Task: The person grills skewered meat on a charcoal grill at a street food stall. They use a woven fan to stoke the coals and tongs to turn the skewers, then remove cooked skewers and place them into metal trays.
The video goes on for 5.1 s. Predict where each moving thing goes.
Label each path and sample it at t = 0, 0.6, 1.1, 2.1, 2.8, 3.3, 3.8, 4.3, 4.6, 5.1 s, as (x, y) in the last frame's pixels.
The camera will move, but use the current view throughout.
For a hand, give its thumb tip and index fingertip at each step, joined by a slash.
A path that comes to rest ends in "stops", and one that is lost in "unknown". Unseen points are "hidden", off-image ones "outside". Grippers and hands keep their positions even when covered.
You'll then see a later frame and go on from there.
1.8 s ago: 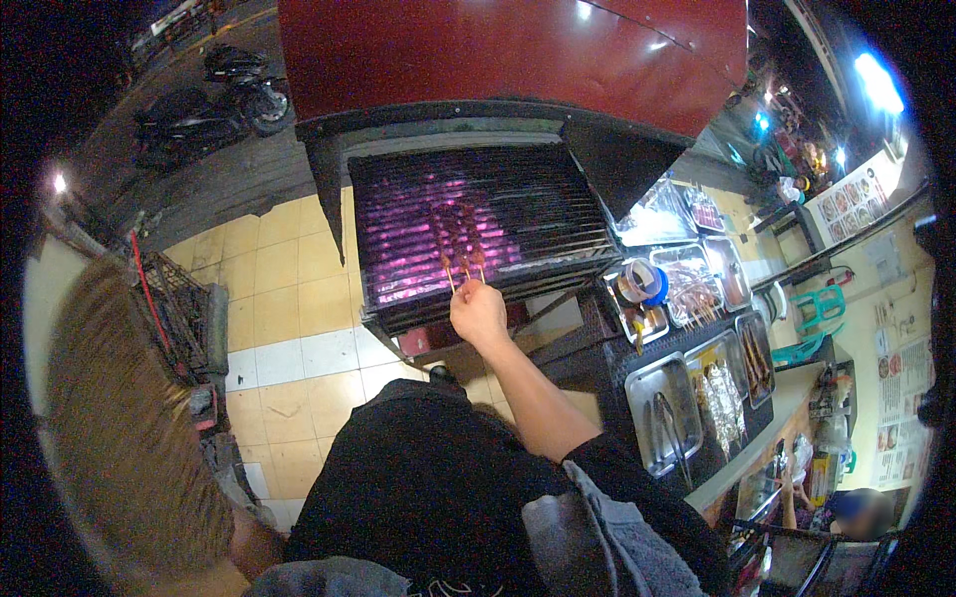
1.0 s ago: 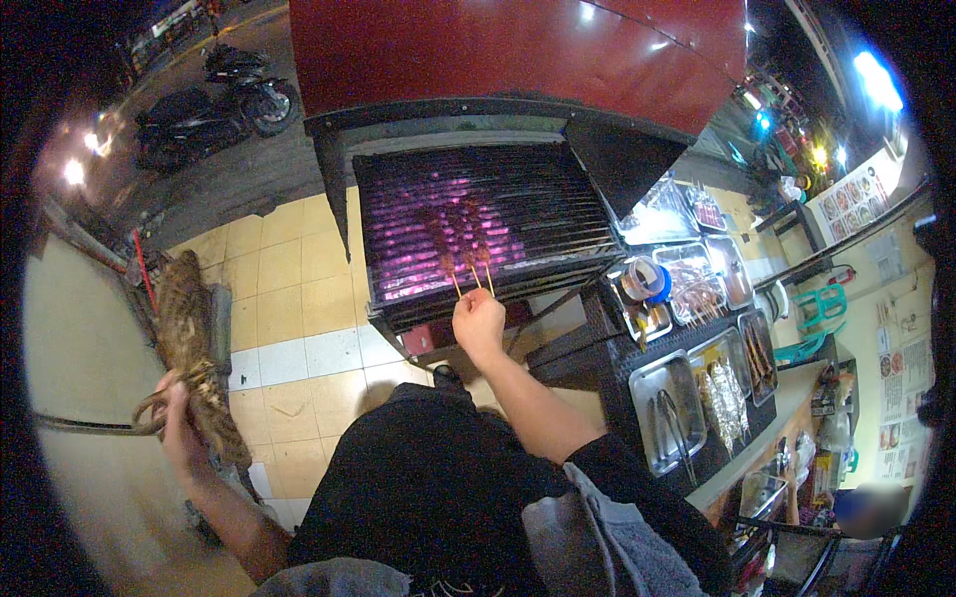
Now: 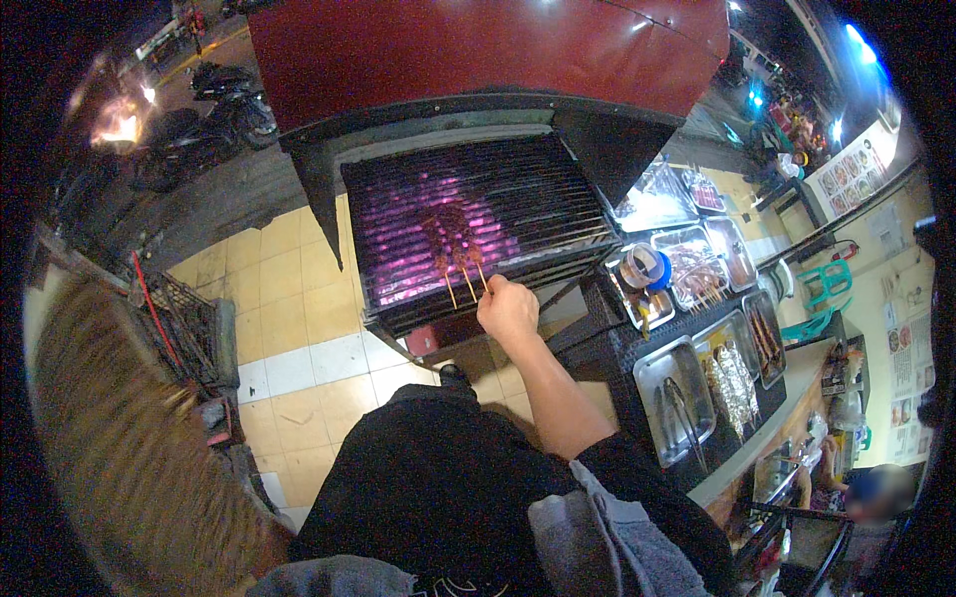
woven hand fan: (127, 448) (124, 445) (121, 540) hidden hidden (146, 409) (195, 392) (195, 402) (279, 376) (184, 448)
yellow basting brush: (642, 312) (642, 312) (642, 312) (645, 314) (665, 260) (657, 262) (468, 255) (455, 250) (443, 273) (472, 261)
left hand: (163, 392)/(167, 384) (168, 392)/(166, 382) (100, 430)/(101, 411) (221, 363)/(216, 357) (172, 409)/(172, 399) (163, 444)/(159, 436) (195, 431)/(190, 425) (189, 456)/(189, 432) (236, 416)/(230, 410) (198, 436)/(168, 417)
right hand: (485, 292)/(494, 293) (478, 301)/(489, 302) (536, 398)/(544, 397) (630, 333)/(642, 323) (668, 252)/(668, 262) (657, 254)/(662, 262) (478, 280)/(472, 261) (454, 234)/(452, 226) (465, 276)/(459, 270) (487, 271)/(486, 260)

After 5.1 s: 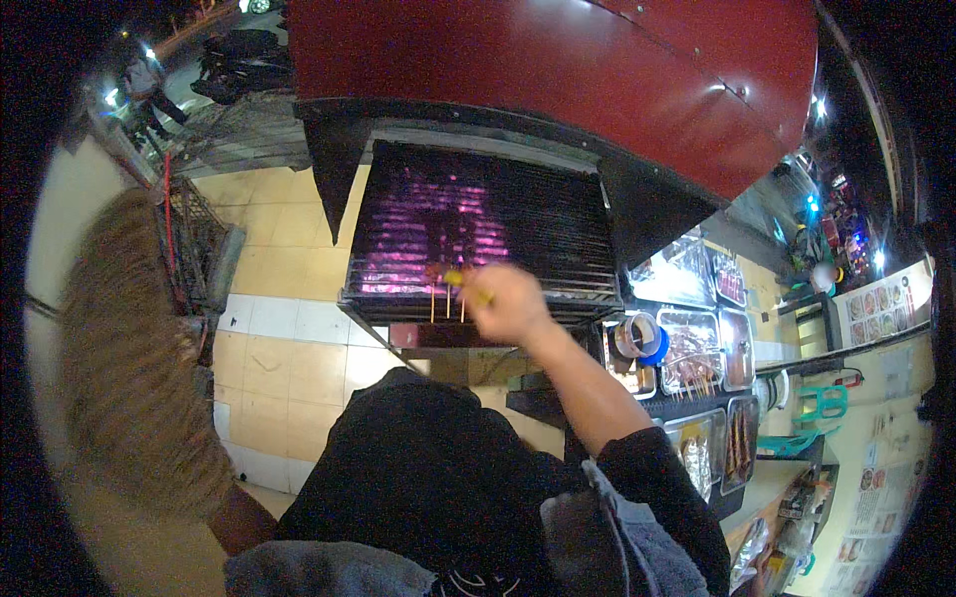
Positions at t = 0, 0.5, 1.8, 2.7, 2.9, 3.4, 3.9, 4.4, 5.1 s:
woven hand fan: (137, 358) (283, 374) (97, 421) (154, 310) (117, 337) (161, 310) (200, 317) (227, 327) (179, 370)
yellow basting brush: (459, 279) (545, 219) (467, 282) (624, 380) stops
left hand: (152, 353)/(133, 325) (254, 375)/(242, 338) (123, 344)/(125, 330) (128, 326)/(126, 312) (82, 347)/(82, 328) (121, 346)/(128, 332) (153, 334)/(163, 325) (168, 328)/(166, 325) (177, 334)/(175, 333)
right hand: (471, 294)/(475, 283) (518, 219)/(522, 220) (479, 303)/(481, 293) (556, 331)/(564, 343) (462, 317)/(472, 320) (461, 317)/(476, 319) (426, 326)/(438, 322) (442, 323)/(455, 317) (487, 321)/(499, 322)

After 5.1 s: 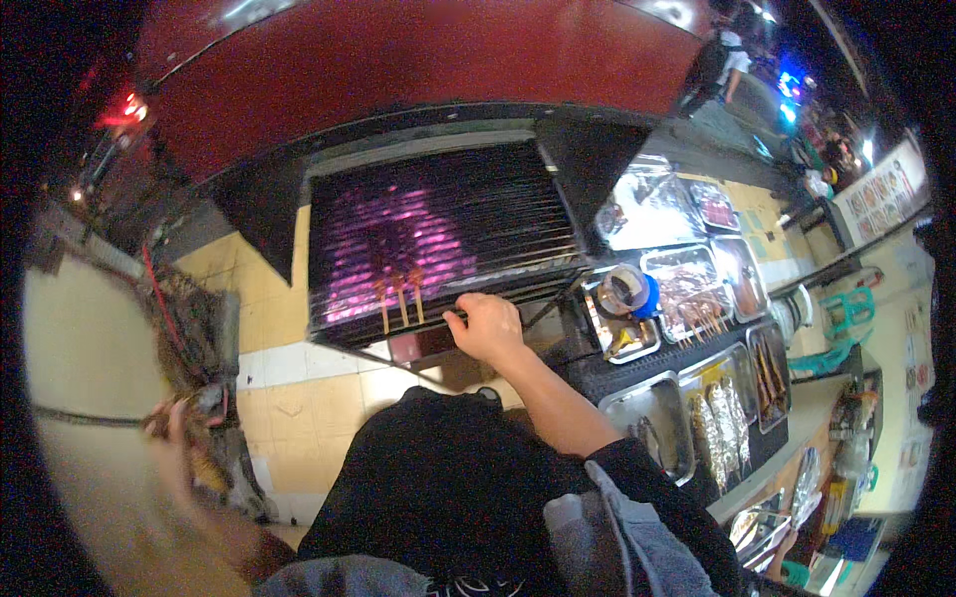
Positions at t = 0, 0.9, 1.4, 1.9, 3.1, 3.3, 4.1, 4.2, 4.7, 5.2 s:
woven hand fan: (187, 433) hidden hidden (127, 528) (801, 314) (441, 455) (540, 356) (697, 304) (615, 339) (537, 357)
left hand: (177, 403)/(177, 403) (228, 326)/(223, 327) (181, 386)/(182, 383) (121, 475)/(119, 457) unknown
right hand: (448, 318)/(463, 315) (498, 373)/(498, 366) (449, 460)/(459, 453) (500, 498)/(514, 484) (716, 329)/(716, 307) (499, 473)/(491, 459) (600, 384)/(603, 354) (693, 347)/(704, 325) (657, 396)/(668, 363) (598, 399)/(600, 386)

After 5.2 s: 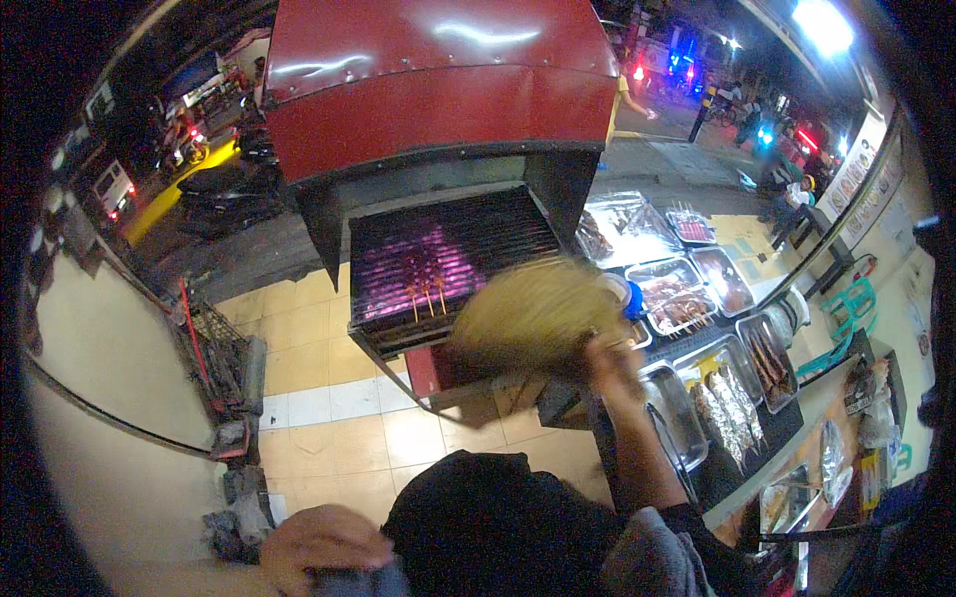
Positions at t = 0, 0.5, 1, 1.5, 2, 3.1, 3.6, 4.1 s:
woven hand fan: (535, 318) (519, 328) (555, 289) (594, 259) (612, 237) (478, 378) (497, 439) (499, 449)
left hand: outside/(380, 563) outside (537, 593)/(520, 571) (351, 489)/(367, 482) (327, 487)/(335, 485) (373, 476)/(372, 465) (405, 474)/(404, 463) (418, 465)/(417, 454)
right hand: (588, 345)/(589, 338) (576, 347)/(573, 334) (622, 316)/(615, 299) (635, 313)/(638, 303) (627, 308)/(626, 292) (531, 389)/(519, 382) (538, 407)/(525, 400) (550, 411)/(536, 409)

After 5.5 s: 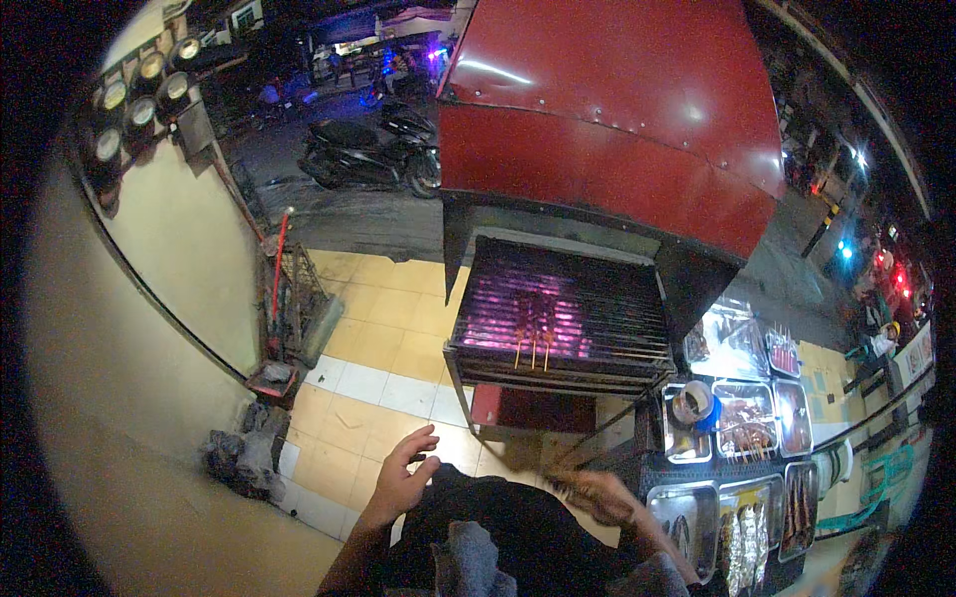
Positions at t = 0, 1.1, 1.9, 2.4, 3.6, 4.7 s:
woven hand fan: (530, 470) (624, 415) (563, 449) (541, 469) (750, 380) (652, 378)
left hand: (435, 459)/(436, 439) (429, 444)/(427, 422) (429, 442)/(425, 411) (422, 447)/(420, 418) (412, 470)/(418, 454) (435, 484)/(436, 461)
right hand: (605, 466)/(596, 461) (675, 440)/(676, 423) (602, 462)/(593, 451) (581, 470)/(570, 462) (700, 428)/(700, 417) (648, 441)/(635, 432)

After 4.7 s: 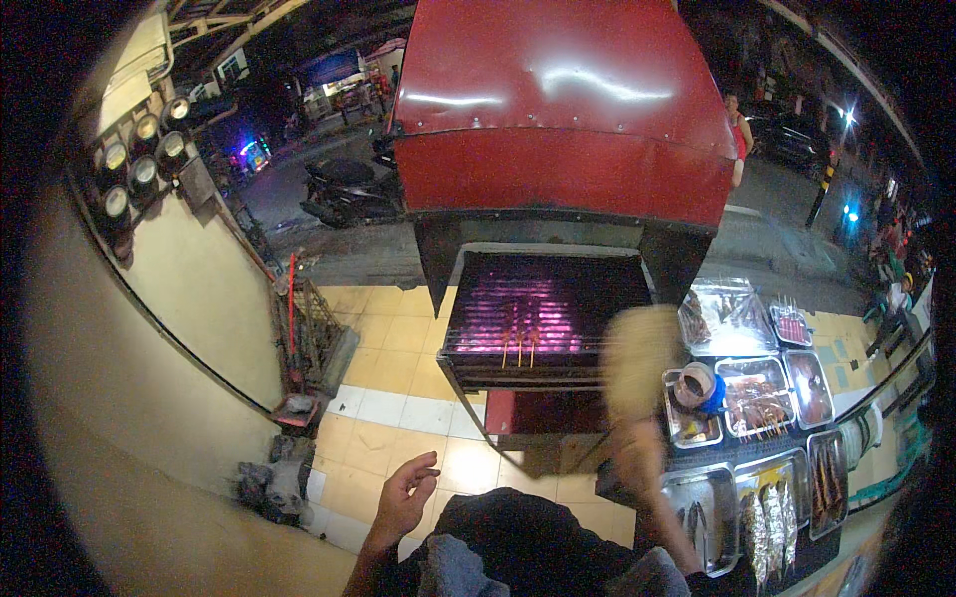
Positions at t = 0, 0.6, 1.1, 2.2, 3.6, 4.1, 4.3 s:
woven hand fan: (639, 363) (510, 467) (536, 447) (501, 486) (712, 392) (623, 384) (467, 518)
left hand: (431, 479)/(431, 458) (407, 488)/(395, 463) (418, 461)/(418, 433) (382, 487)/(381, 462) (406, 501)/(399, 472) (387, 494)/(379, 465) (382, 488)/(375, 459)
right hand: (643, 426)/(628, 419) (560, 484)/(547, 473) (569, 484)/(563, 469) (548, 509)/(536, 489) (645, 445)/(649, 437) (587, 469)/(584, 451) (533, 508)/(523, 493)

